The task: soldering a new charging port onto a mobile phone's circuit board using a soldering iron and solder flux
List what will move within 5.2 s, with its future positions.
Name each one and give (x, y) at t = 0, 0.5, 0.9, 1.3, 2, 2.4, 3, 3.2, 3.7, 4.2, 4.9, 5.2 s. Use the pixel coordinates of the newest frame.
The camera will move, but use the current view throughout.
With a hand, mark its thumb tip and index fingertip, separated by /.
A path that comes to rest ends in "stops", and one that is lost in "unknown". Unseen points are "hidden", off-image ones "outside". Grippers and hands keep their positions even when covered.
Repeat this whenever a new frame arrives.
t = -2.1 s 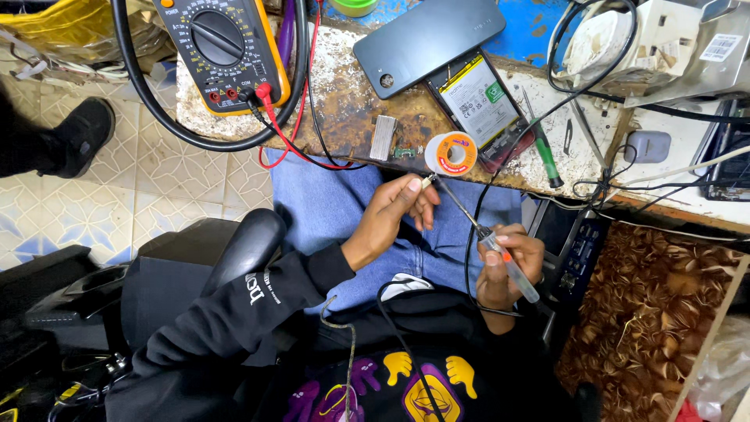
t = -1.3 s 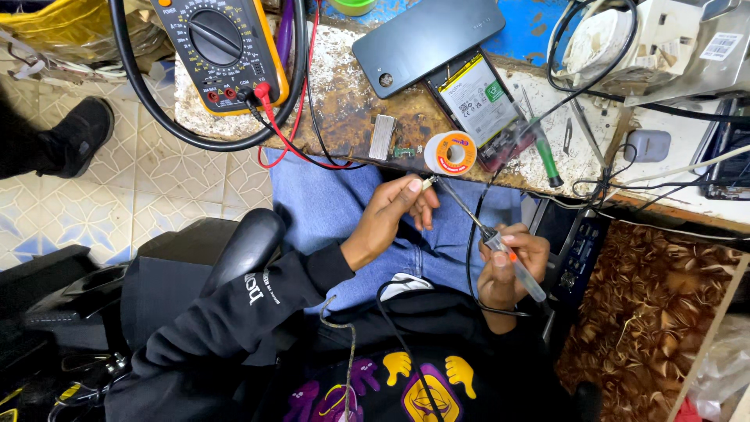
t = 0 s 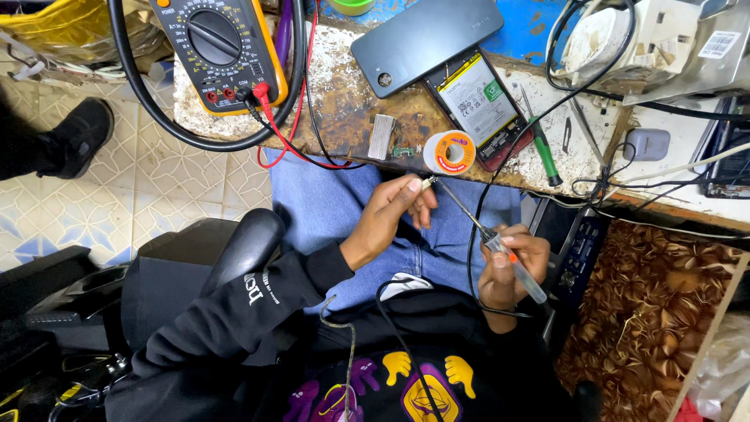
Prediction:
soldering iron with clear handle: (492, 240) (491, 240) (491, 240) (506, 253) (506, 260) stops
small white connector with metal charging port: (428, 182) (428, 182) (428, 183) (425, 193) (427, 211) stops
right hand: (500, 252)/(511, 245) (500, 253)/(510, 246) (499, 254)/(510, 246) (516, 267)/(524, 257) (521, 280)/(529, 262) stops

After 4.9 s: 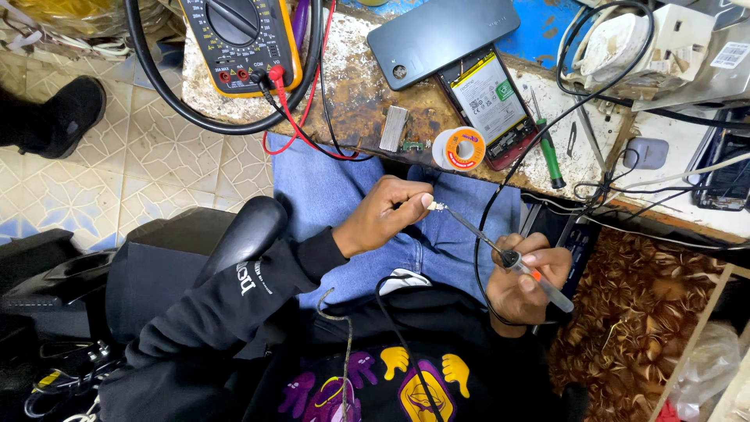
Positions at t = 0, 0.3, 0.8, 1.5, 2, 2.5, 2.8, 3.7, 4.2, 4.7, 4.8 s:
soldering iron with clear handle: (510, 259) (509, 259) (509, 261) (552, 278) (513, 280) (503, 273) stops
small white connector with metal charging port: (436, 206) (436, 207) (437, 207) (435, 203) (426, 201) (424, 196) stops
left hand: (433, 192)/(406, 219) (433, 192)/(406, 220) (433, 194)/(407, 222) (427, 203)/(438, 231) (412, 201)/(434, 222) (411, 199)/(432, 214) stops
right hand: (520, 280)/(530, 263) (522, 280)/(531, 264) (522, 281)/(532, 265) (573, 306)/(579, 283) (529, 311)/(537, 298) (519, 304)/(525, 292) (518, 299)/(521, 288) (512, 299)/(517, 288) stops

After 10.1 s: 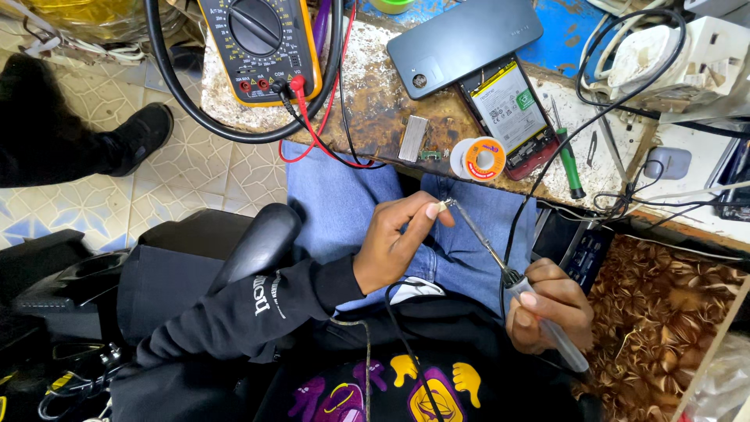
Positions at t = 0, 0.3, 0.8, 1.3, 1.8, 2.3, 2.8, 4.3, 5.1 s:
soldering iron with clear handle: (517, 284) (517, 284) (516, 283) (522, 284) (520, 281) (527, 276) (510, 249) (543, 249) (534, 243)
right hand: (527, 312)/(530, 301) (528, 313)/(528, 300) (526, 309)/(527, 298) (534, 315)/(539, 301) (532, 313)/(534, 299) (537, 309)/(543, 295) (510, 273)/(513, 259) (581, 265)/(568, 254) (569, 256)/(560, 242)

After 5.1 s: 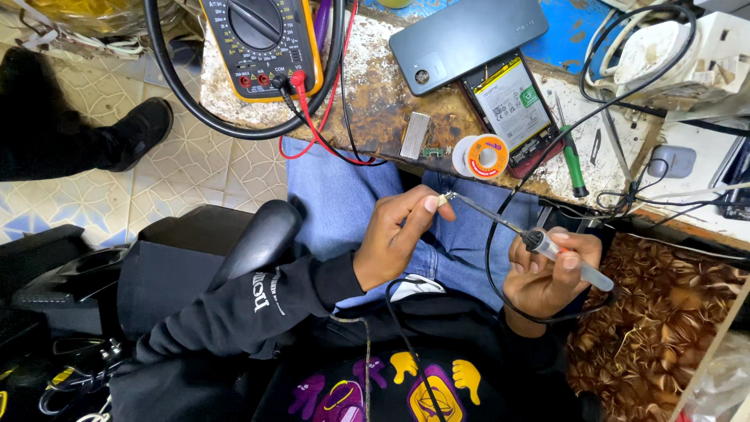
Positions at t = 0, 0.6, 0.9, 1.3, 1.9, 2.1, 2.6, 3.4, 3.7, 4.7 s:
soldering iron with clear handle: (536, 241) (537, 243) (537, 244) (538, 252) (527, 262) (525, 262) (523, 265) outside outside (527, 279)
left hand: (435, 195)/(456, 212) (436, 196)/(456, 212) (437, 196)/(458, 212) (437, 194)/(458, 211) (438, 195)/(457, 210) (437, 195)/(457, 210) (437, 195)/(457, 210) (435, 199)/(458, 211) (433, 199)/(451, 217) (426, 207)/(435, 226)
right hand: (571, 255)/(562, 241) (572, 258)/(562, 244) (571, 260)/(563, 247) (567, 273)/(565, 260) (547, 287)/(553, 274) (546, 289)/(550, 274) (537, 296)/(542, 280) outside outside (545, 314)/(547, 292)

